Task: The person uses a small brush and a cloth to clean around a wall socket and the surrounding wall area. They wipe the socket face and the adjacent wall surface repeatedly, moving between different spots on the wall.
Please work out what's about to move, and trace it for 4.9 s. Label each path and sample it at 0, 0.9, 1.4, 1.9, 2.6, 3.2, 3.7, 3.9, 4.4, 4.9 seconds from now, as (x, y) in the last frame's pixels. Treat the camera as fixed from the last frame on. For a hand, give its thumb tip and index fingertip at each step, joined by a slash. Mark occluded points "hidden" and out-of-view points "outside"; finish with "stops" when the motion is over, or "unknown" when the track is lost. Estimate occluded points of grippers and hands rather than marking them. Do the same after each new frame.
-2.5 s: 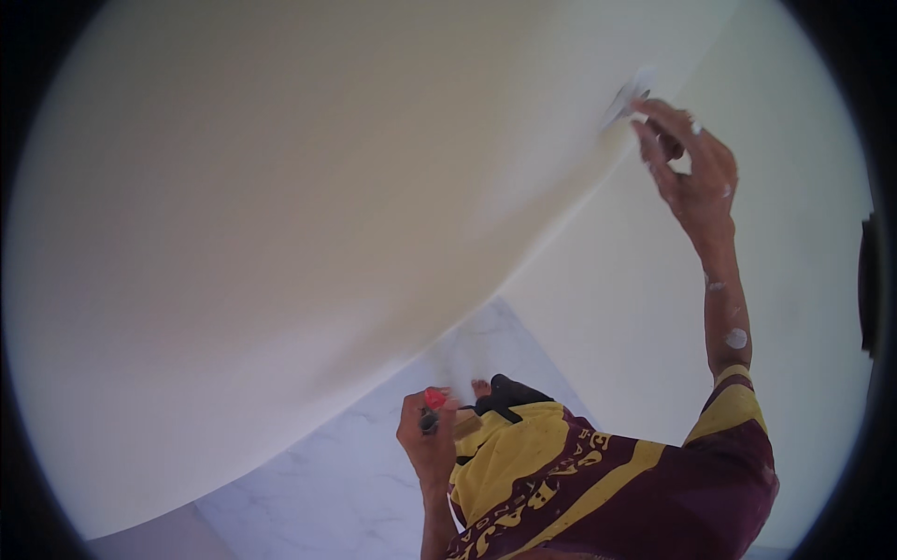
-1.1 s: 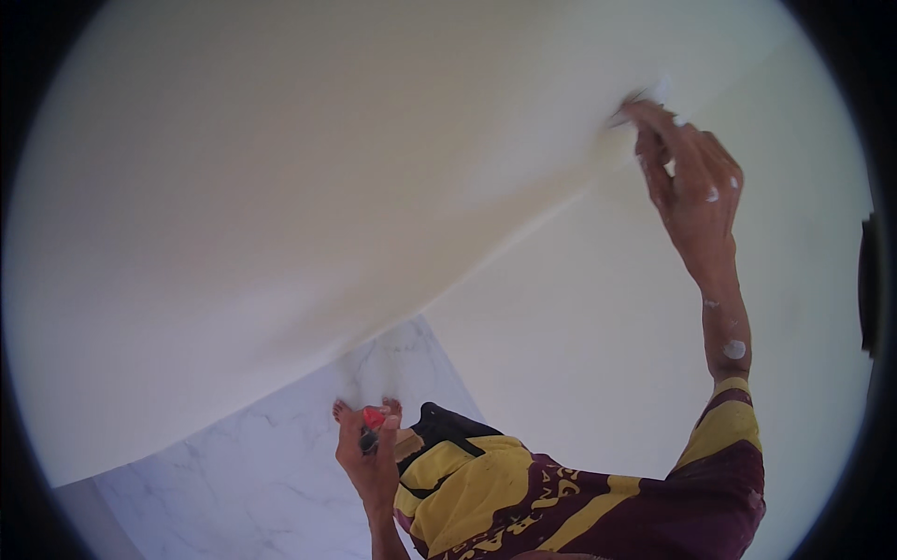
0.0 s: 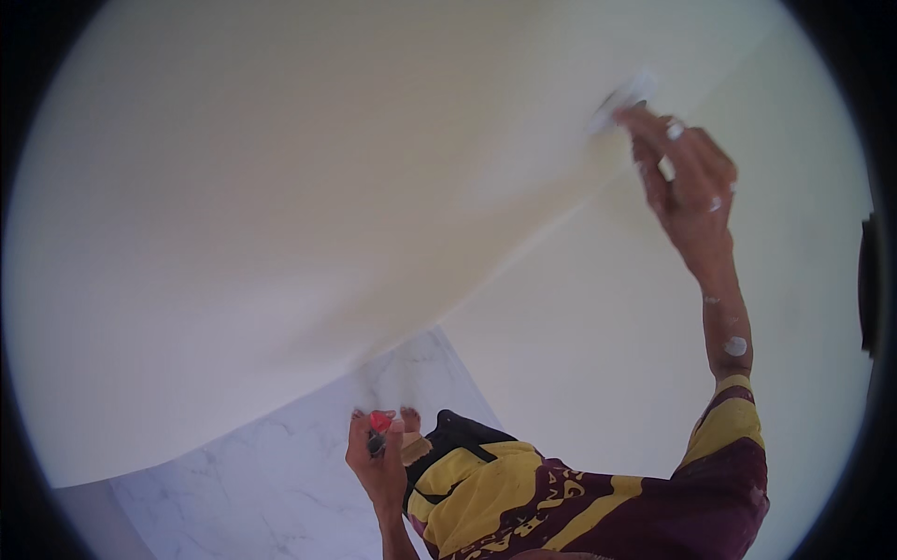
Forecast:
wooden paintbrush with red tip: (402, 440) (399, 435) (394, 446) (385, 436) (393, 446) (489, 433) (576, 310) (564, 318) (547, 326) (548, 329)
small folded cloth with blue print: (628, 109) (565, 42) (614, 87) (615, 64) (616, 113) (550, 403) outside outside (669, 8) (686, 20)
left hand: (391, 423)/(387, 420) (385, 415)/(379, 410) (384, 430)/(377, 426) (374, 419)/(370, 416) (381, 431)/(374, 430) (501, 426)/(492, 397) outside unknown
right hand: (641, 139)/(628, 112) (553, 63)/(562, 24) (604, 113)/(610, 81) (603, 88)/(618, 57) (631, 138)/(626, 116) (514, 401)/(494, 326) (561, 332)/(531, 324) (546, 334)/(525, 334) (533, 340)/(518, 344) (537, 346)/(522, 349)

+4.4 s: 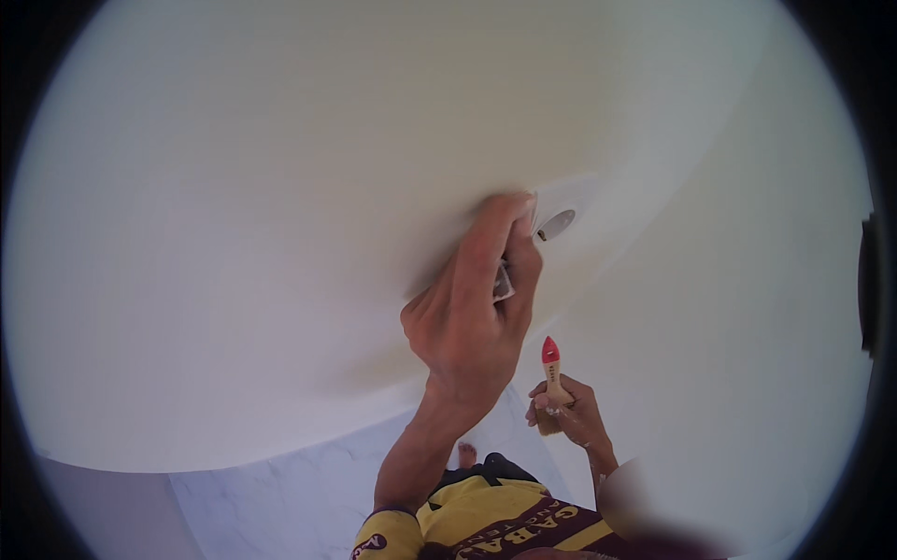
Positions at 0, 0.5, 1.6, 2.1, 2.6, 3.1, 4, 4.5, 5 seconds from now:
wooden paintbrush with red tip: (552, 385) (556, 387) (567, 400) (556, 395) (378, 395) (490, 415) outside (384, 550) (386, 515)
small folded cloth with blue print: (503, 279) (522, 270) (600, 241) (517, 259) (383, 451) (381, 540) outside outside (398, 541)
left hand: (511, 231)/(505, 209) (534, 223)/(535, 199) (610, 196)/(609, 179) (528, 227)/(527, 208) (402, 436)/(405, 438) (372, 516)/(372, 515) outside outside (389, 534)/(390, 529)
right hand: (538, 395)/(535, 397) (544, 398)/(540, 400) (553, 408)/(550, 410) (551, 400)/(543, 397) (377, 424)/(366, 411) (471, 421)/(470, 406) outside (393, 551)/outside (393, 521)/(387, 518)

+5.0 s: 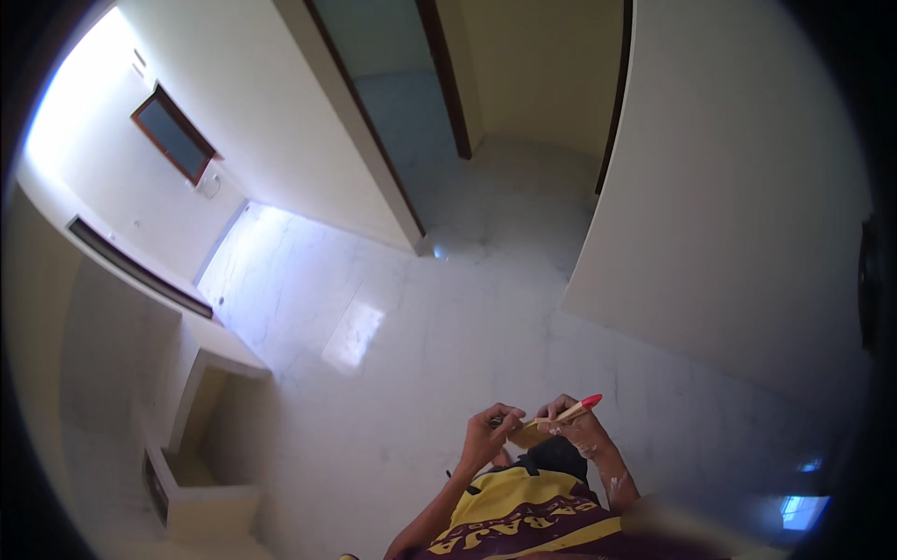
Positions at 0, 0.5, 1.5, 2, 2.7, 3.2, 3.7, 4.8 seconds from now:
wooden paintbrush with red tip: (556, 419) (568, 438) hidden (794, 499) hidden hidden hidden (144, 494)
small folded cloth with blue print: (498, 421) (494, 484) hidden (824, 388) hidden hidden hidden (177, 517)
left hand: (516, 413)/(521, 416) (499, 467)/(506, 463) unknown

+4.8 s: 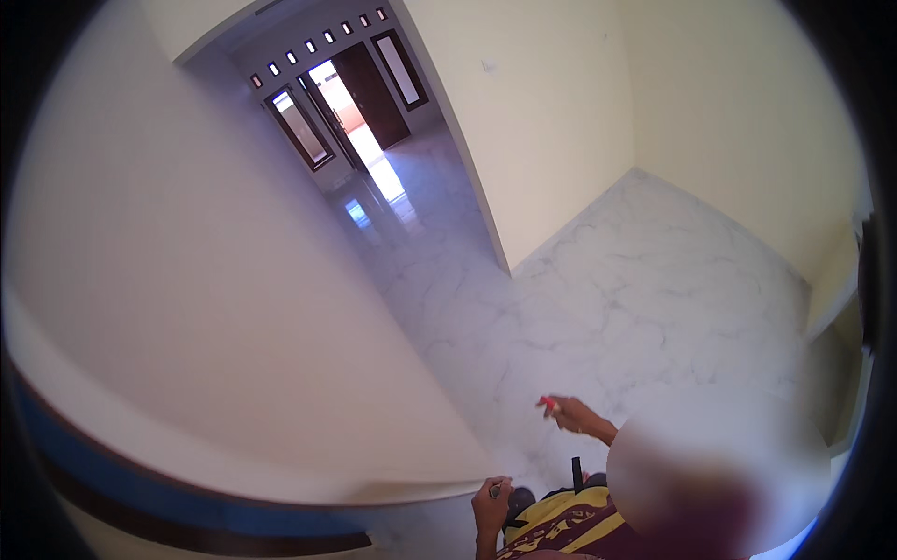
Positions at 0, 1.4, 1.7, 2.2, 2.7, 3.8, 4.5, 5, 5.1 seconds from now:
wooden paintbrush with red tip: (555, 409) hidden hidden hidden hidden (592, 428) outside outside outside
small folded cloth with blue print: (495, 491) hidden hidden hidden hidden (619, 407) outside outside outside
left hand: (507, 482)/(507, 480) (620, 329)/(619, 335) (595, 319)/(595, 324) (616, 311)/(614, 315) (639, 361)/(641, 365) (624, 427)/(602, 425) outside outside outside
right hand: (554, 409)/(543, 403) (415, 148)/(407, 141) (421, 170)/(412, 164) (432, 206)/(423, 204) (448, 233)/(441, 234) (600, 426)/(600, 433) outside outside outside

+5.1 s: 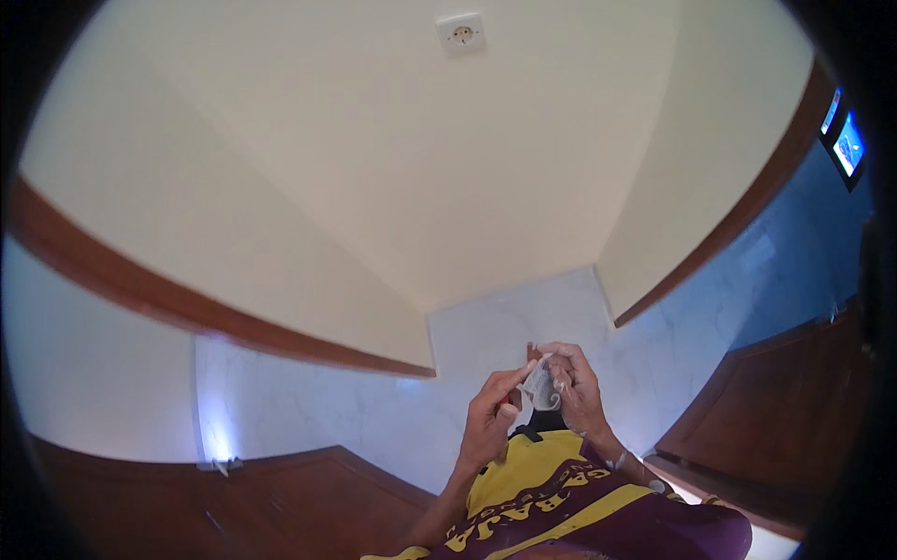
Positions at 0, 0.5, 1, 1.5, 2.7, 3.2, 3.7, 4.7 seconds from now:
wooden paintbrush with red tip: (505, 405) (480, 272) (522, 114) (448, 112) (426, 139) (426, 148) (436, 161) (422, 165)
small folded cloth with blue print: (540, 382) (500, 238) (619, 54) (536, 21) (529, 25) (495, 47) (528, 35) (477, 67)
left hand: (527, 397)/(528, 363) (477, 233)/(474, 232) (539, 107)/(536, 112) (471, 108)/(470, 101) (456, 145)/(458, 129) (455, 153)/(458, 138) (456, 154)/(458, 142) (450, 165)/(454, 153)
right hand: (555, 365)/(547, 346) (488, 246)/(483, 215) (610, 58)/(624, 51) (539, 33)/(538, 11) (519, 51)/(512, 26) (525, 58)/(514, 35) (524, 62)/(514, 39) (490, 86)/(482, 59)

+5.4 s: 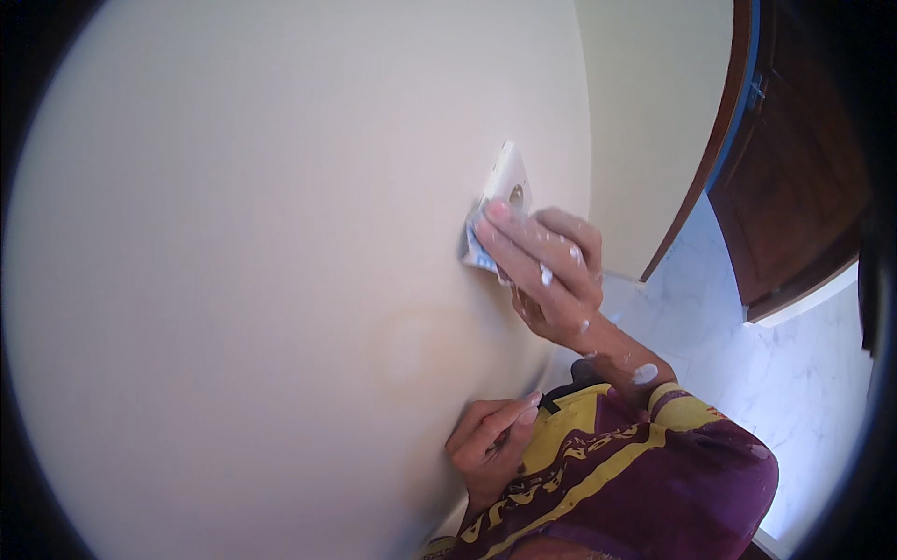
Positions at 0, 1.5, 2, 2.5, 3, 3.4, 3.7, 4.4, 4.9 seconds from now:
wooden paintbrush with red tip: hidden hidden (499, 442) (530, 467) (529, 484) (519, 472) (513, 470) (509, 458) (510, 462)
small folded cloth with blue print: (479, 244) (477, 229) (512, 141) (537, 197) (550, 220) (534, 229) (532, 249) (471, 324) (486, 297)
left hand: (528, 408)/(530, 397) (535, 409)/(533, 390) (529, 411)/(528, 394) (527, 429)/(521, 420) (491, 451)/(489, 440) (474, 434)/(473, 423) (471, 438)/(468, 426) (470, 426)/(474, 415) (459, 441)/(465, 425)
right hand: (502, 256)/(486, 231) (500, 250)/(486, 222) (523, 170)/(515, 135) (535, 206)/(537, 171) (546, 234)/(548, 190) (533, 242)/(531, 193) (537, 256)/(532, 230) (484, 326)/(482, 313) (498, 301)/(504, 273)

